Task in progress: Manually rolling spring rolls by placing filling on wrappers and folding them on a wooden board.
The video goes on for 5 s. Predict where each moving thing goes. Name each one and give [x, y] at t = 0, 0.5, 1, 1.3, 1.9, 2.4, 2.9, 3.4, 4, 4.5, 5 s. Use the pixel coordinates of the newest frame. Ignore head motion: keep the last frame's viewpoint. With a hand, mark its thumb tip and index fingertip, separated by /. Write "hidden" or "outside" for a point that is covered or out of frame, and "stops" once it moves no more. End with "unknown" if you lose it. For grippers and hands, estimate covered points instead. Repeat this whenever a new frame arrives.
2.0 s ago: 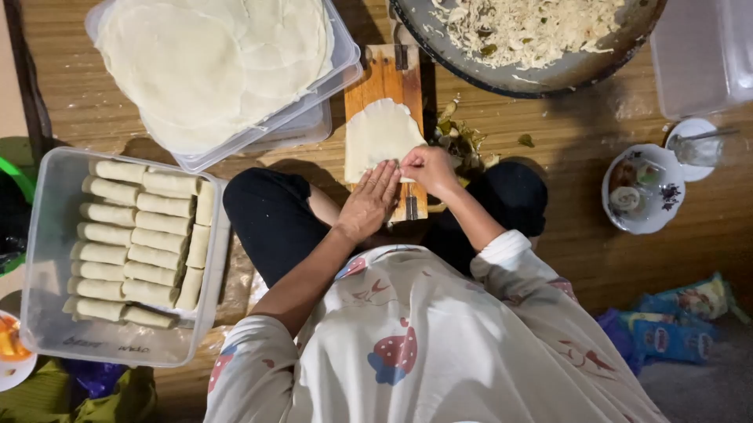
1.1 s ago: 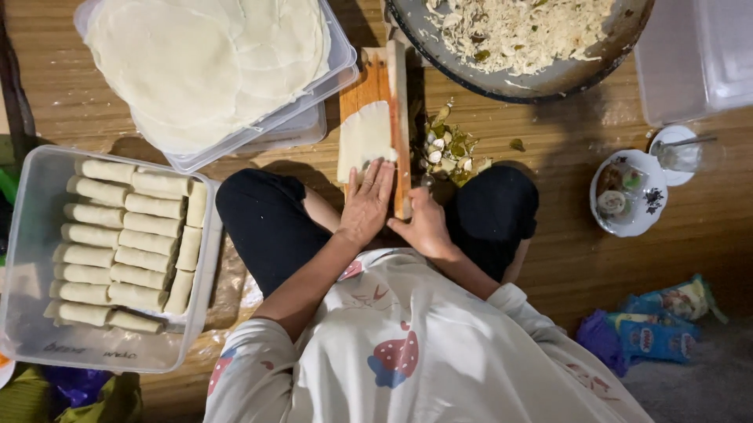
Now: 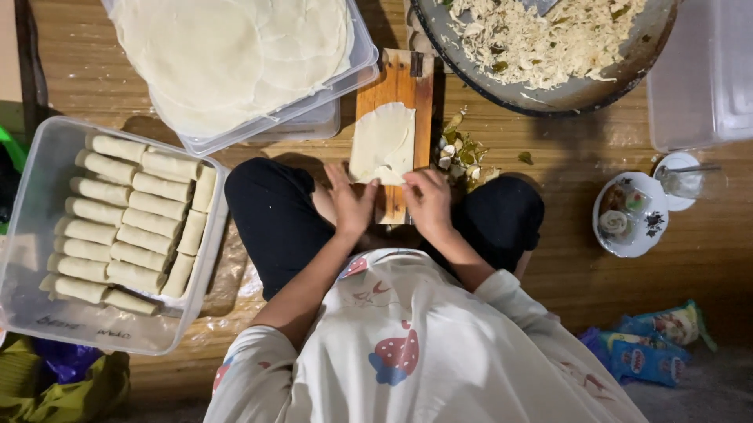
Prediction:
spring roll wrapper / rolled spring roll: [384, 145] [374, 140] [379, 142] [379, 140] [384, 147] [387, 149] [388, 149] [390, 147] [391, 137] [395, 125] [391, 121]
left hand: [378, 184]/[332, 165] [360, 177]/[355, 178] [377, 187]/[377, 178] [376, 187]/[377, 178] [391, 190]/[382, 175] [374, 190]/[379, 181] [377, 187]/[381, 181] [377, 168]/[378, 159] [382, 164]/[384, 145] [389, 158]/[391, 135] [384, 122]/[378, 113]
right hand: [403, 186]/[402, 179] [368, 180]/[369, 180] [373, 147]/[379, 127] [377, 147]/[381, 128] [394, 188]/[396, 175] [394, 195]/[398, 181] [396, 195]/[397, 181] [404, 168]/[401, 163] [403, 164]/[401, 153] [404, 144]/[404, 134] [408, 129]/[407, 121]

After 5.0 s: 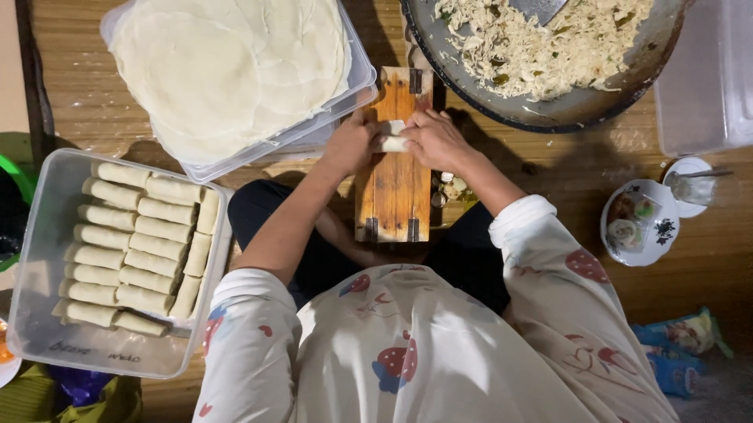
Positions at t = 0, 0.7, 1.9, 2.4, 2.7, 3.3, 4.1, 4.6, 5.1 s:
spring roll wrapper / rolled spring roll: [393, 140] [398, 138] [376, 187] [380, 194] [377, 204] [380, 204] [381, 225] [371, 215] [326, 202]
left hand: [386, 141]/[379, 133] [387, 154]/[387, 126] [378, 207]/[375, 151] [376, 188]/[378, 176] [368, 193]/[367, 189] [366, 216]/[374, 186] [374, 238]/[372, 207] [347, 200]/[336, 174] [307, 193]/[310, 190]
right hand: [410, 147]/[408, 139] [396, 155]/[394, 131] [374, 212]/[379, 166] [389, 199]/[381, 177] [381, 221]/[380, 191] [383, 225]/[396, 187] [378, 241]/[383, 208] [364, 233]/[371, 201] [375, 209]/[366, 191]

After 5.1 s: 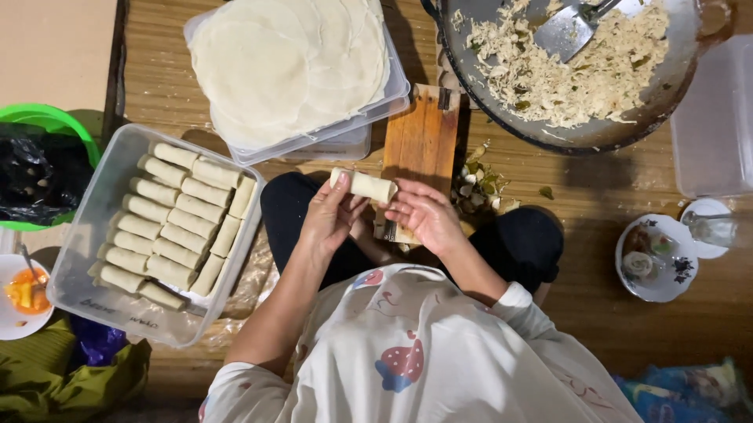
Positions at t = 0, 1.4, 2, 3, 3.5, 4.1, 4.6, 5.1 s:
spring roll wrapper / rolled spring roll: [362, 186] [170, 291] [154, 286] stops
thin spring roll wrapper: hidden hidden hidden [238, 96] [228, 100] [243, 117] [396, 234] [441, 219]
left hand: [344, 178]/[347, 177] [147, 290]/[136, 299] [137, 291]/[114, 308] [168, 66]/[175, 71] [175, 67]/[176, 69] [270, 162]/[257, 135] [371, 210]/[371, 202] [423, 238]/[433, 159]
right hand: [407, 196]/[400, 179] [300, 238]/[296, 222] [315, 232]/[310, 221] [186, 54]/[182, 54] [192, 54]/[171, 65] [271, 122]/[266, 119] [402, 185]/[406, 189] [431, 199]/[428, 209]

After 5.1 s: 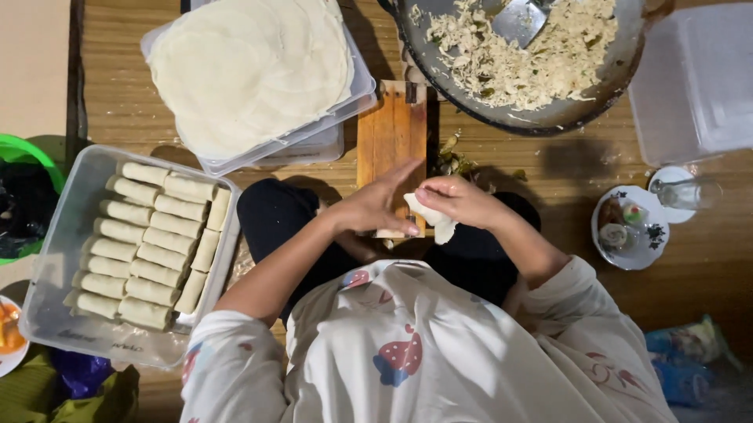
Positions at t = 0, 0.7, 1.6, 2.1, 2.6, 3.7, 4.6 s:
thin spring roll wrapper: [433, 214] [400, 199] [408, 115] [388, 165] [390, 154] stops
portion of shredded filling: hidden hidden hidden hidden hidden [477, 67] [387, 176]
left hand: [421, 232]/[421, 157] [399, 205]/[397, 194] [379, 131]/[395, 124] [368, 200]/[376, 178] [383, 209]/[372, 170] [384, 203]/[370, 170] [374, 196]/[368, 190]
right hand: [423, 196]/[420, 206] [422, 220]/[435, 213] [442, 131]/[442, 122] [420, 193]/[415, 185] [468, 105]/[468, 96] [469, 78]/[465, 72] [397, 182]/[388, 161]

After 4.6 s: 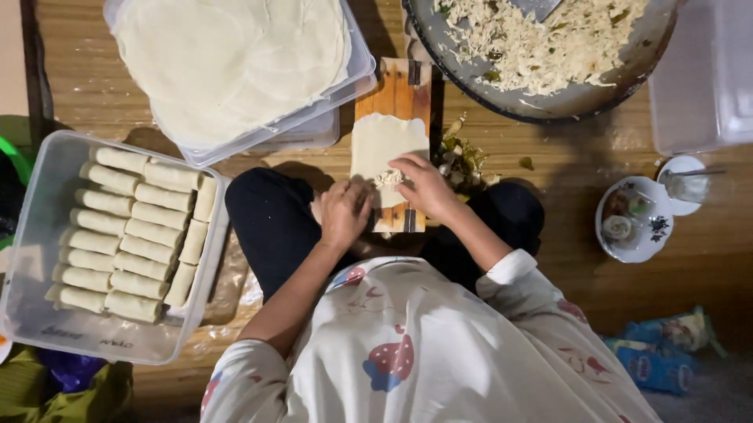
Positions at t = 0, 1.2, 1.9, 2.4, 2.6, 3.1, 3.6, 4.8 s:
left hand: [373, 199]/[367, 193] [387, 181]/[385, 176] [373, 182]/[375, 174] [374, 187]/[374, 182] [387, 205]/[390, 204] [391, 200]/[387, 190] [376, 183]/[375, 182] [403, 206]/[414, 177]
right hand: [398, 186]/[388, 163] [397, 178]/[397, 174] [389, 190]/[384, 170] [403, 194]/[394, 173] [403, 190]/[395, 176] [401, 206]/[405, 189] [408, 181]/[408, 178] [426, 176]/[438, 153]

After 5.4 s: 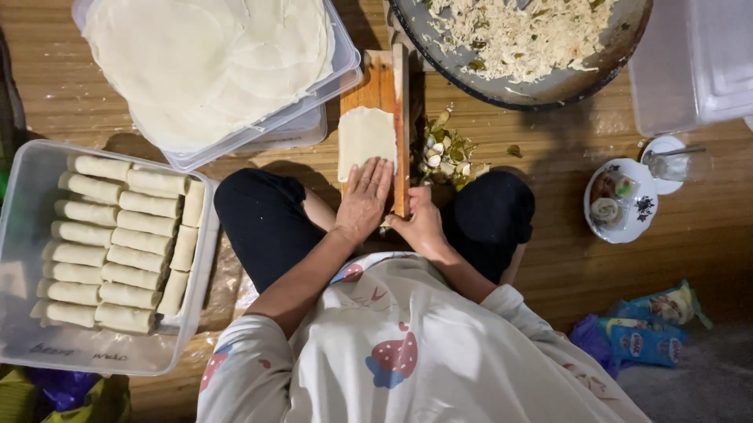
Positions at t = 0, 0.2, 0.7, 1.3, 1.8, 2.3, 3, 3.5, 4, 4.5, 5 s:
left hand: [381, 201]/[389, 163] [370, 198]/[383, 166] [384, 195]/[378, 167] [361, 189]/[315, 160] [337, 176]/[328, 180] [360, 181]/[360, 179] [374, 190]/[369, 172] [375, 193]/[353, 158] [365, 193]/[367, 175] stops
right hand: [386, 222]/[407, 196] [380, 222]/[405, 191] [394, 225]/[410, 191] [383, 186]/[383, 180] [342, 183]/[346, 183] [355, 144]/[364, 122] [364, 146]/[365, 143] [367, 145]/[373, 139] [360, 140]/[366, 140] [357, 136]/[360, 135] [357, 136]/[358, 133]

